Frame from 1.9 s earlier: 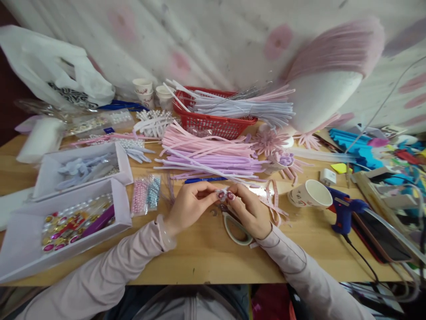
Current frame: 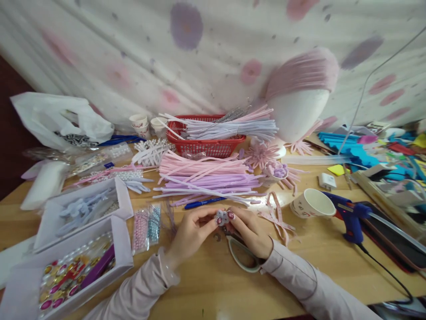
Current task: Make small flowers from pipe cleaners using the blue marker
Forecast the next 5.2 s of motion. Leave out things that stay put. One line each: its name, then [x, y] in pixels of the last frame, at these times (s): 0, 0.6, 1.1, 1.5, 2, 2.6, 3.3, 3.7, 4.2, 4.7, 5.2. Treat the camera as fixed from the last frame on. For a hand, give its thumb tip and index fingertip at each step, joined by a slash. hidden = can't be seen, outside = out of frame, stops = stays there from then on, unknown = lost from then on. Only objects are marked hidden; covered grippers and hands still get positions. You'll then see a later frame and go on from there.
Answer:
small pale blue pipe cleaner flower: [222, 218] [222, 215] [221, 217] [221, 220] [219, 222] [222, 218] [214, 209] [212, 207] [216, 208] [222, 213] [222, 217]
scissors with pale green handles: [240, 249] [240, 249] [240, 249] [240, 249] [240, 249] [240, 249] [240, 249] [237, 245] [271, 242] [238, 243] [238, 245]
left hand: [222, 220]/[226, 214] [224, 216]/[220, 217] [223, 217]/[212, 219] [225, 220]/[223, 215] [223, 221]/[220, 220] [226, 220]/[221, 219] [209, 212]/[211, 215] [208, 212]/[212, 214] [207, 215]/[213, 216] [213, 225]/[219, 223] [215, 229]/[223, 229]
right hand: [229, 213]/[231, 230] [229, 210]/[232, 231] [230, 213]/[225, 210] [226, 219]/[220, 228] [228, 219]/[217, 216] [235, 211]/[225, 207] unknown

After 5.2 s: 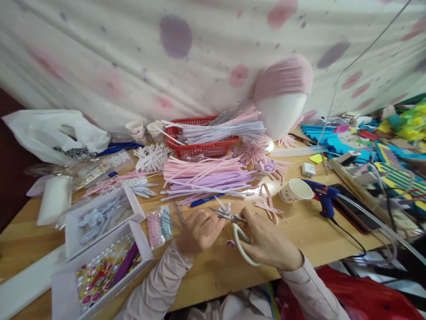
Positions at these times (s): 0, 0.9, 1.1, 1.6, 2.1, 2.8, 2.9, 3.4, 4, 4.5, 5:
small pale blue pipe cleaner flower: [225, 211] [227, 211] [223, 213] [218, 205] [225, 214] [220, 208] [221, 210] [268, 173] hidden hidden hidden
scissors with pale green handles: [240, 231] [241, 231] [240, 226] [253, 227] [255, 233] stops
left hand: [221, 221]/[226, 220] [223, 223]/[229, 223] [221, 221]/[226, 219] [212, 215]/[218, 214] [220, 213]/[218, 209] [219, 208]/[214, 205] [219, 208]/[216, 204] [221, 212]/[222, 210] [222, 218]/[223, 215] [221, 219]/[224, 218] [222, 213]/[225, 211]
right hand: [237, 236]/[244, 228] [239, 230]/[245, 227] [240, 227]/[248, 229] [252, 228]/[255, 223] [234, 218]/[232, 218] [228, 207]/[224, 213] [229, 207]/[224, 211] [274, 181]/[268, 179] [282, 164]/[277, 170] [278, 163]/[274, 169] unknown

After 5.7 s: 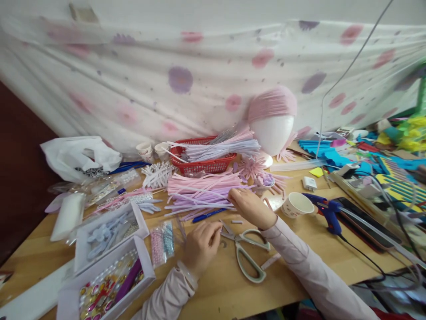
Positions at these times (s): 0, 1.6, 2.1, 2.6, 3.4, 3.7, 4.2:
scissors with pale green handles: [246, 248] [244, 247] [274, 234] [279, 226] [280, 230] stops
blue marker: [208, 214] [206, 217] [194, 207] [197, 209] [217, 229] [215, 226] [206, 197]
pale blue pipe cleaner: hidden hidden hidden hidden [223, 223] [215, 222] [209, 209]
left hand: [217, 229]/[223, 227] [194, 226]/[196, 225] [186, 225]/[187, 214] [192, 224]/[193, 216] [218, 237]/[216, 227] [216, 239]/[212, 226] [206, 205]/[204, 195]
right hand: [231, 199]/[232, 202] [253, 258]/[252, 246] [282, 246]/[284, 243] [285, 232]/[287, 228] [241, 199]/[237, 203] [229, 194]/[231, 199] [215, 227]/[220, 233]

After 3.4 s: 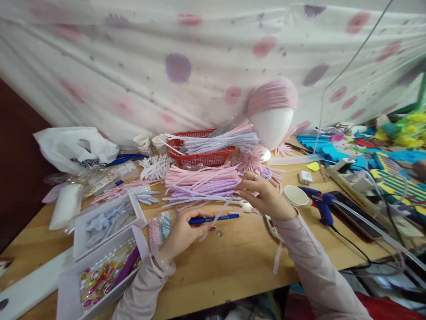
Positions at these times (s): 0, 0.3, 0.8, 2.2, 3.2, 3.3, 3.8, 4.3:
blue marker: [213, 219] [212, 216] [203, 189] [212, 207] [213, 207] [211, 205] [209, 205] [208, 213]
pale blue pipe cleaner: [219, 213] [212, 212] [206, 201] [210, 208] [210, 209] [208, 207] [208, 206] [210, 212]
left hand: [214, 227]/[213, 218] [212, 229]/[209, 216] [203, 196]/[201, 187] [211, 212]/[214, 205] [212, 213]/[212, 203] [211, 211]/[212, 203] [208, 209]/[210, 202] [210, 214]/[214, 206]
right hand: [238, 190]/[234, 194] [226, 185]/[228, 191] [211, 217]/[217, 223] [217, 224]/[225, 231] [219, 208]/[217, 215] [219, 208]/[213, 212] [217, 213]/[217, 220] [221, 211]/[224, 217]

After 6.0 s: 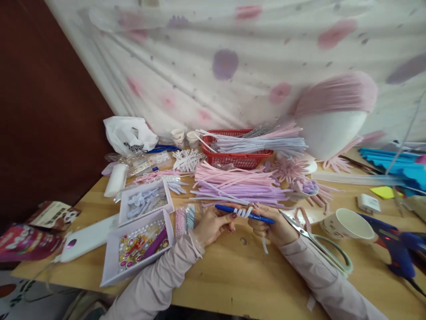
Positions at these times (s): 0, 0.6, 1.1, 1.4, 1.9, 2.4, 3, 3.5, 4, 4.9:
blue marker: [244, 214] [234, 205] [243, 212] [239, 208] [246, 215] [245, 212] [249, 212] stops
pale blue pipe cleaner: [244, 213] [235, 206] [242, 212] [239, 207] [247, 216] [252, 213] [249, 212] [248, 213] stops
left hand: [238, 216]/[240, 209] [234, 206]/[234, 204] [237, 211]/[238, 207] [236, 211]/[237, 198] [246, 221]/[245, 210] [245, 225]/[245, 227] [245, 214]/[246, 211] [241, 216]/[236, 211] [244, 218]/[239, 213] [244, 220]/[240, 213]
right hand: [254, 210]/[258, 215] [239, 219]/[242, 228] [254, 210]/[257, 221] [250, 216]/[247, 220] [255, 209]/[252, 218] [256, 206]/[257, 216] [260, 208]/[254, 222] [264, 210]/[253, 211] [260, 211]/[247, 213] [258, 215]/[253, 213]

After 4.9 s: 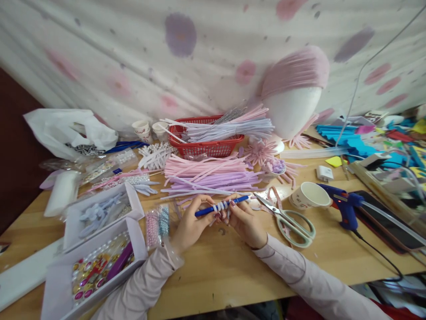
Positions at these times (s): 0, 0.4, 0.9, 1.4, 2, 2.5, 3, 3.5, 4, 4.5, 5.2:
blue marker: [222, 205] [221, 206] [222, 206] [221, 207] [223, 205] [222, 207] [222, 206] [228, 205] [212, 204] [215, 226] [217, 239]
pale blue pipe cleaner: [221, 206] [220, 208] [219, 208] [219, 209] [220, 206] [221, 208] [219, 207] [226, 206] [240, 190] [234, 202] [227, 209]
left hand: [219, 212]/[214, 205] [219, 212]/[215, 205] [220, 215]/[223, 203] [219, 214]/[218, 209] [218, 211]/[216, 211] [212, 214]/[216, 209] [210, 213]/[207, 209] [216, 217]/[215, 208] [198, 213]/[202, 208] [221, 219]/[224, 197] [218, 210]/[219, 209]
right hand: [231, 204]/[227, 203] [230, 204]/[227, 204] [226, 205]/[224, 216] [227, 206]/[224, 224] [228, 205]/[216, 202] [227, 204]/[216, 206] [226, 205]/[215, 204] [220, 209]/[217, 205] [234, 193]/[232, 193] [234, 211]/[227, 209] [227, 209]/[221, 215]

